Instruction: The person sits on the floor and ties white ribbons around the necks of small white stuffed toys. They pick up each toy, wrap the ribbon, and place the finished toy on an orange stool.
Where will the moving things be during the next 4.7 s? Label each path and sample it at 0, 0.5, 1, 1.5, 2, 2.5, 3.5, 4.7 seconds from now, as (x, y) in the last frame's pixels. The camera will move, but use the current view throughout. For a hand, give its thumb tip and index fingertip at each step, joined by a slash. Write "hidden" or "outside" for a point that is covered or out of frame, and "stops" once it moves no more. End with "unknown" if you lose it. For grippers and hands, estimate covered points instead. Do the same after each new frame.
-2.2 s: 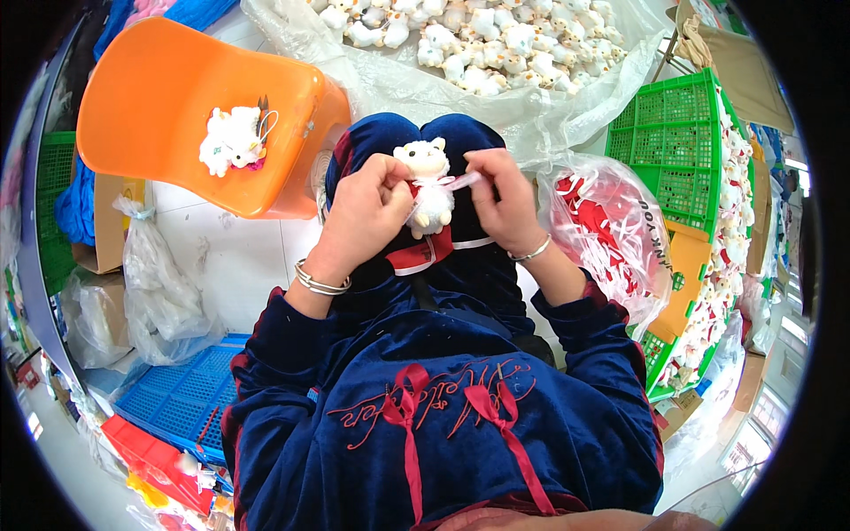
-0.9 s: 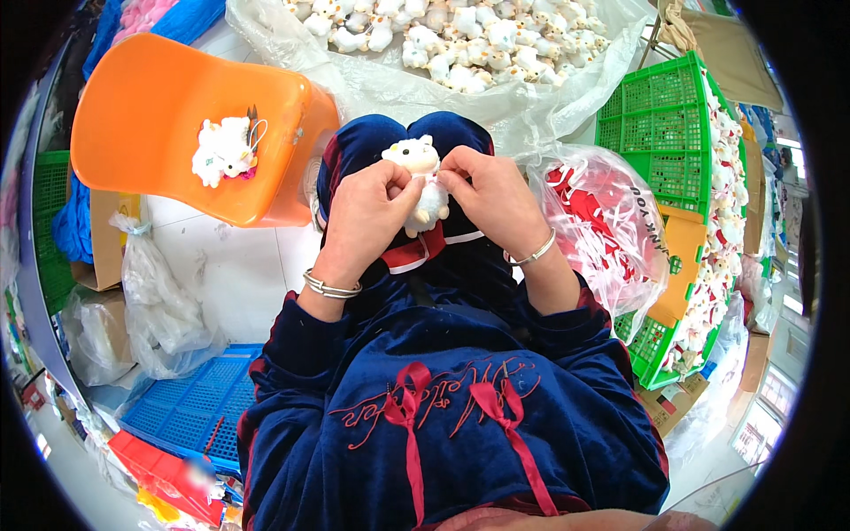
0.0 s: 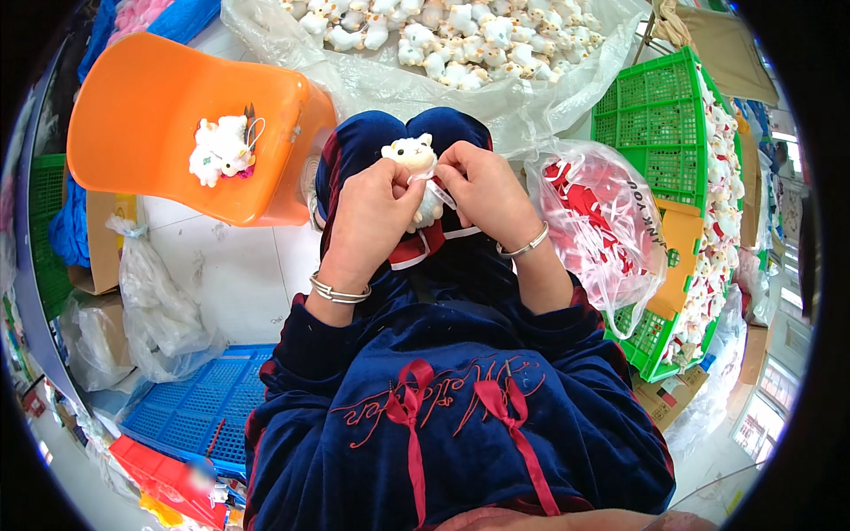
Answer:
white plush sheep toy: (416, 177) (422, 172) (418, 158) (413, 176) stops
left hand: (419, 184)/(406, 188) (431, 185)/(412, 186) (431, 169)/(417, 173) (405, 178)/(400, 187) (402, 192)/(395, 204) (395, 202)/(390, 208) (400, 184)/(390, 193) (386, 199)/(384, 187)
right hand: (438, 171)/(442, 180) (445, 174)/(447, 180) (440, 153)/(445, 162) (440, 162)/(440, 172) (437, 164)/(429, 177) (428, 171)/(427, 180) (426, 168)/(428, 180) (427, 209)/(439, 177)

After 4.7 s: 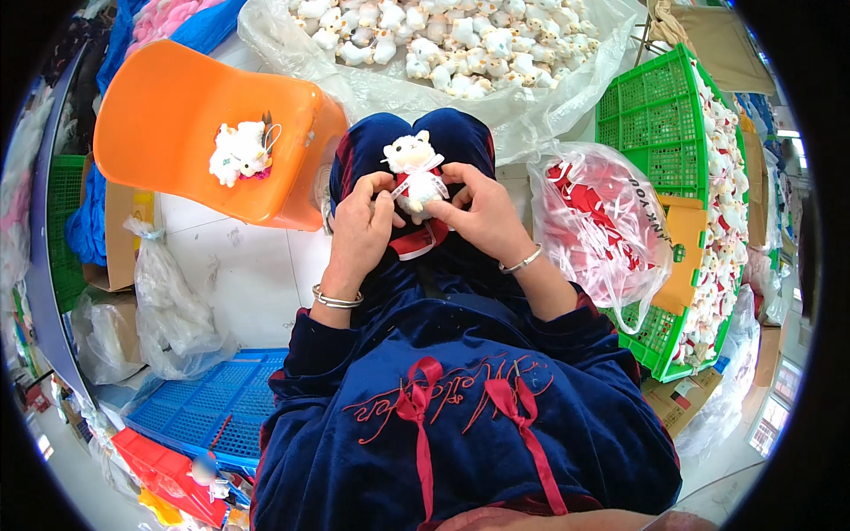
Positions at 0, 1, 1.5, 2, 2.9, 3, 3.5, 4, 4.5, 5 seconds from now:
white plush sheep toy: (416, 174) (413, 175) (413, 176) (411, 178) (418, 178) (418, 178) (422, 172) (420, 174) (465, 165) hidden
red cape with white ribbon: (417, 175) (413, 174) (411, 178) (409, 182) (430, 185) (431, 185) (435, 174) (427, 180) (463, 174) hidden
left hand: (392, 194)/(390, 184) (404, 193)/(401, 204) (404, 168)/(399, 179) (394, 184)/(392, 192) (424, 184)/(408, 164) (423, 185)/(408, 162) (423, 173)/(410, 156) (426, 175)/(411, 157) (406, 155)/(415, 141) (344, 144)/(356, 140)
right hand: (430, 202)/(442, 174) (431, 166)/(428, 168) (423, 163)/(427, 173) (421, 171)/(428, 180) (437, 169)/(436, 182) (439, 166)/(436, 180) (446, 182)/(446, 204) (440, 189)/(449, 203) (462, 189)/(471, 153) (539, 174)/(536, 161)

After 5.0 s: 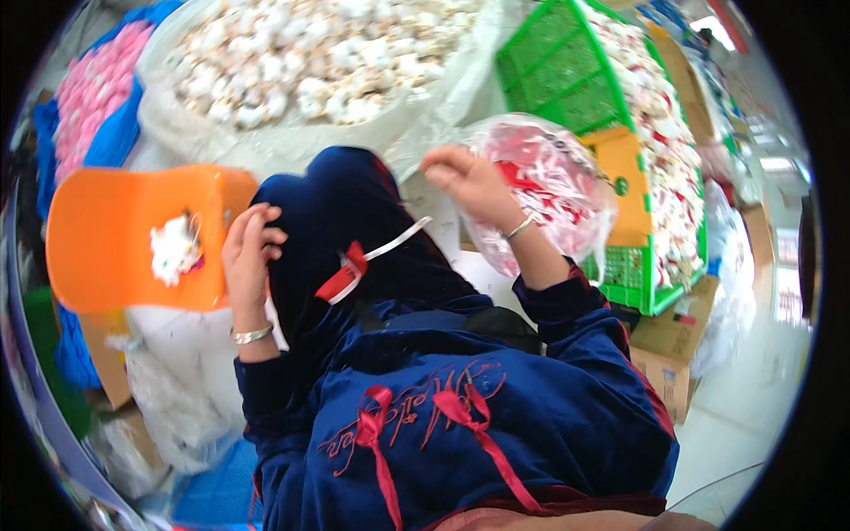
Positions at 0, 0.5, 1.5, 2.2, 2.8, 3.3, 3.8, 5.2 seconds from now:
white plush sheep toy: (165, 254) (165, 251) (343, 263) (348, 302) (348, 302) (348, 302) (348, 302) (351, 247)
red cape with white ribbon: (344, 273) (348, 287) (368, 159) (379, 190) (300, 215) (309, 252) (275, 234) (301, 215)
left hand: (251, 217)/(263, 207) (167, 256)/(156, 249) (344, 304)/(321, 269) (369, 217)/(364, 202) (310, 203)/(322, 207) (315, 255)/(317, 234) (257, 239)/(262, 242) (336, 268)/(331, 234)
right hand: (437, 176)/(433, 164) (368, 295)/(358, 285) (411, 176)/(398, 191) (427, 201)/(417, 214) (324, 237)/(325, 213) (336, 261)/(342, 252) (365, 240)/(365, 226) (339, 261)/(341, 229)

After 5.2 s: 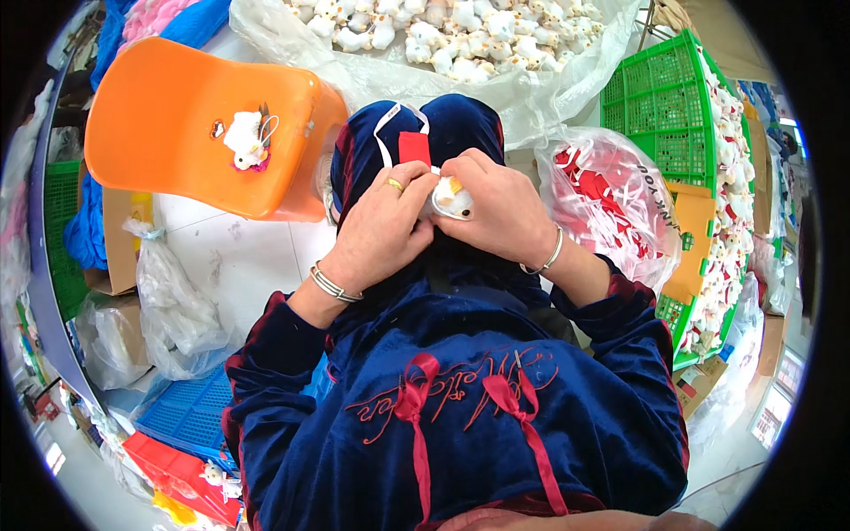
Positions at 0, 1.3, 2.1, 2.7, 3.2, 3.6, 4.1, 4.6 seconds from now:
white plush sheep toy: (449, 200) (417, 223) (433, 245) (430, 250) (437, 249) (455, 271) stops
red cape with white ribbon: (414, 150) (441, 194) (405, 256) (405, 265) (407, 263) (416, 262) (429, 260) (426, 277)
left hand: (427, 216)/(436, 180) (418, 248)/(422, 203) (436, 259)/(422, 239) (433, 264)/(408, 261) (436, 268)/(420, 250) (427, 273)/(430, 267) (423, 268)/(421, 261) (427, 286)/(432, 269)
right hand: (437, 210)/(450, 179) (441, 195)/(451, 191) (456, 246)/(458, 245) (456, 251)/(456, 246) (460, 256)/(460, 249) (452, 295)/(446, 253) (455, 301)/(450, 258) (455, 304)/(450, 251)

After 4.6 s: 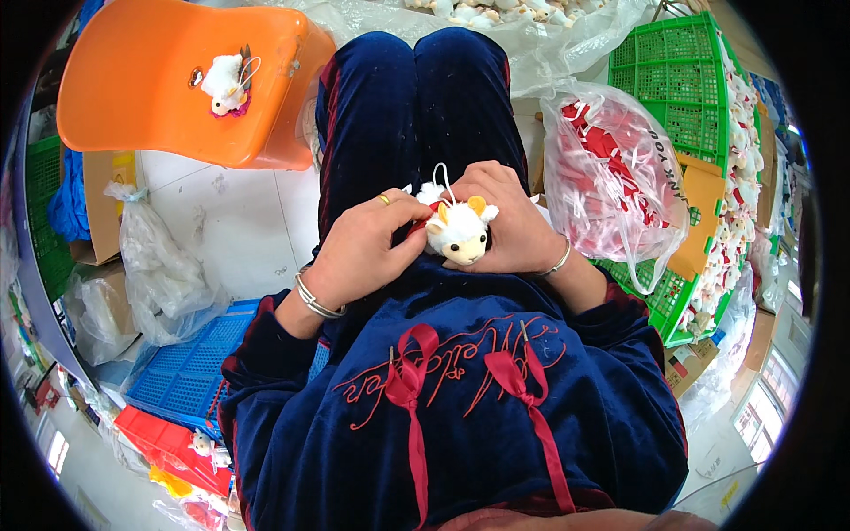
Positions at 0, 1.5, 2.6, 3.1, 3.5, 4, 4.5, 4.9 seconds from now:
white plush sheep toy: (454, 227) (434, 208) (462, 196) (460, 204) (475, 201) (475, 194) (441, 198) (442, 199)
red cape with white ribbon: (420, 226) hidden (426, 199) (433, 205) (449, 201) (451, 190) (436, 195) (452, 196)
left hand: (421, 236)/(426, 217) (430, 228)/(431, 202) (457, 208)/(421, 210) (463, 220)/(444, 206) (479, 220)/(449, 200) (465, 197)/(454, 198) (434, 202)/(426, 201) (437, 184)/(439, 186)
right hand: (451, 257)/(447, 198) (459, 199)/(457, 198) (488, 198)/(493, 194) (474, 216)/(484, 210) (495, 219)/(502, 215) (485, 201)/(490, 193) (446, 198)/(444, 191) (450, 211)/(443, 199)

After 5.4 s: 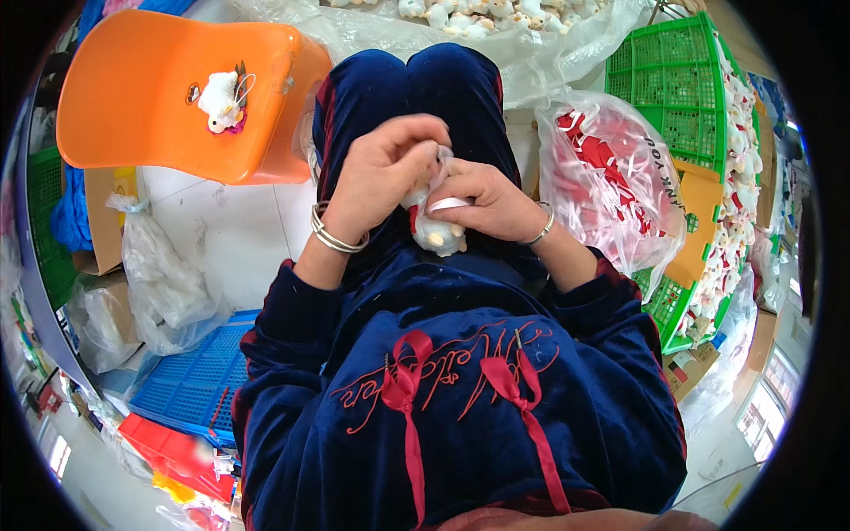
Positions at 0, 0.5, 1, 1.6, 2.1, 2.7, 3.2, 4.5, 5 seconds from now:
red cape with white ribbon: (428, 208) (449, 193) (431, 177) (438, 182) (440, 184) (449, 185) (448, 185) (451, 191) (442, 201)
left hand: (427, 150)/(435, 139) (435, 200)/(436, 191) (443, 188)/(445, 182) (435, 187)/(440, 182) (432, 188)/(437, 183) (434, 190)/(440, 183) (433, 187)/(438, 180) (438, 203)/(447, 194) (419, 206)/(431, 196)
right hand: (435, 218)/(428, 211) (447, 206)/(442, 195) (413, 149)/(413, 142) (446, 168)/(443, 177) (445, 191)/(449, 200) (474, 147)/(455, 172) (462, 209)/(454, 205) (466, 186)/(464, 181) (465, 155)/(479, 185)

